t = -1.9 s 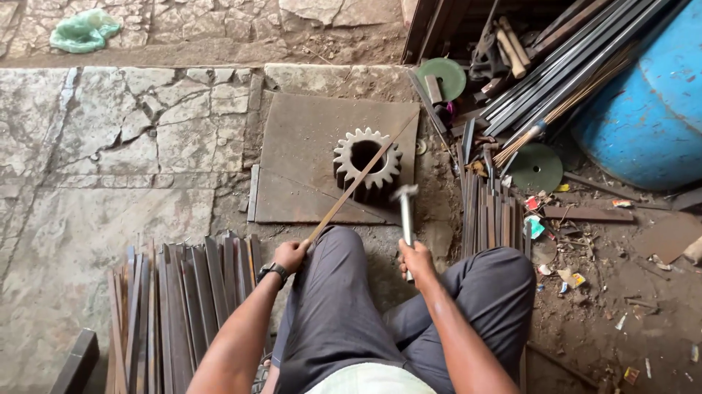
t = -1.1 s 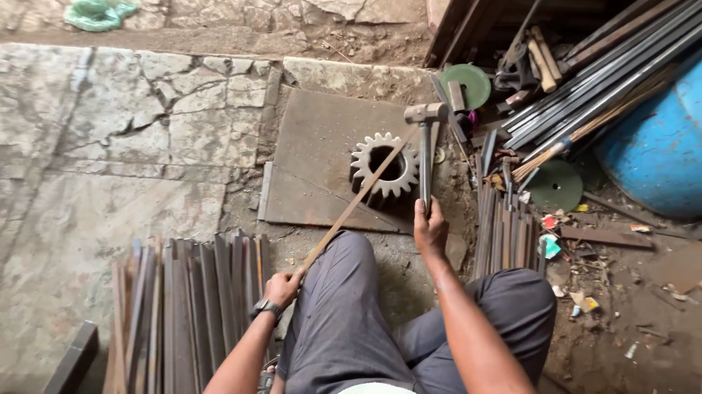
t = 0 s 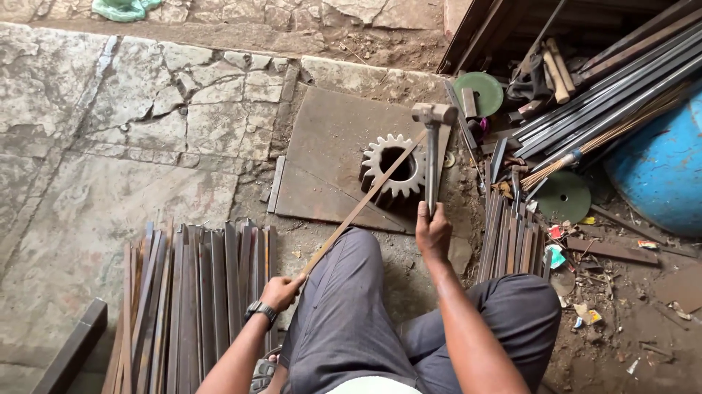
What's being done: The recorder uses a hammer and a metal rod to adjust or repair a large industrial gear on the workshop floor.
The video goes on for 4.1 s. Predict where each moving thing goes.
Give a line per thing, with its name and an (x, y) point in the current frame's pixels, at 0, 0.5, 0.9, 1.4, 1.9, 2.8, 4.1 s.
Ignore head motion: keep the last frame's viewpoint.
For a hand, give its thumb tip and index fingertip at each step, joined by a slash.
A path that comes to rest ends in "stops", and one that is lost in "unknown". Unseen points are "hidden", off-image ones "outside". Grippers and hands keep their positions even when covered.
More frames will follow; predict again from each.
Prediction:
long flat rusty metal rod: (362, 204) (366, 198) (416, 174) (428, 159) (399, 159) (398, 162) (437, 138)
metal-handled hammer: (432, 166) (433, 193) (426, 197) (425, 204) (433, 198) (430, 172) (431, 203)
left hand: (304, 275)/(296, 294) (301, 271)/(299, 272) (414, 193)/(415, 200) (417, 157)/(434, 172) (355, 212)/(353, 230) (350, 226)/(346, 245) (438, 144)/(446, 143)
right hand: (422, 203)/(422, 216) (430, 221)/(435, 232) (423, 225)/(432, 234) (418, 229)/(427, 236) (429, 230)/(426, 250) (428, 210)/(428, 223) (425, 221)/(429, 238)

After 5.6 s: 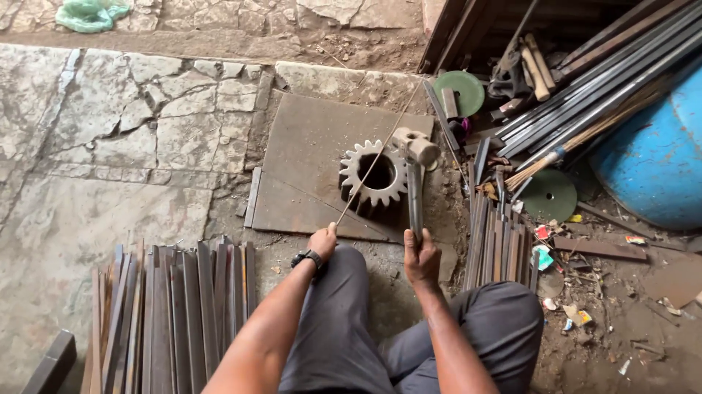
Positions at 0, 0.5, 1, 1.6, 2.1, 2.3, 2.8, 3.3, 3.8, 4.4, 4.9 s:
long flat rusty metal rod: (378, 155) (380, 161) (417, 129) (360, 176) (349, 198) (352, 193) (395, 169) (413, 162) (409, 161) (372, 183) (401, 145)
metal-handled hammer: (415, 192) (401, 199) (411, 206) (409, 208) (403, 176) (405, 178) (414, 203) (415, 208) (413, 210) (416, 206) (409, 189)
left hand: (333, 222)/(332, 237) (335, 228)/(335, 233) (405, 139)/(428, 151) (325, 218)/(322, 235) (296, 266)/(294, 279) (296, 264)/(294, 278) (386, 179)/(399, 187) (404, 173)/(421, 170) (406, 176)/(421, 173) (341, 237)/(352, 246) (361, 216)/(360, 233)
right hand: (408, 230)/(411, 246) (403, 231)/(408, 243) (406, 234)/(411, 252) (408, 239)/(408, 257) (402, 216)/(404, 229) (399, 212)/(404, 228) (405, 233)/(413, 249) (403, 235)/(412, 246) (402, 237)/(411, 248) (409, 241)/(416, 248) (411, 226)/(424, 208)

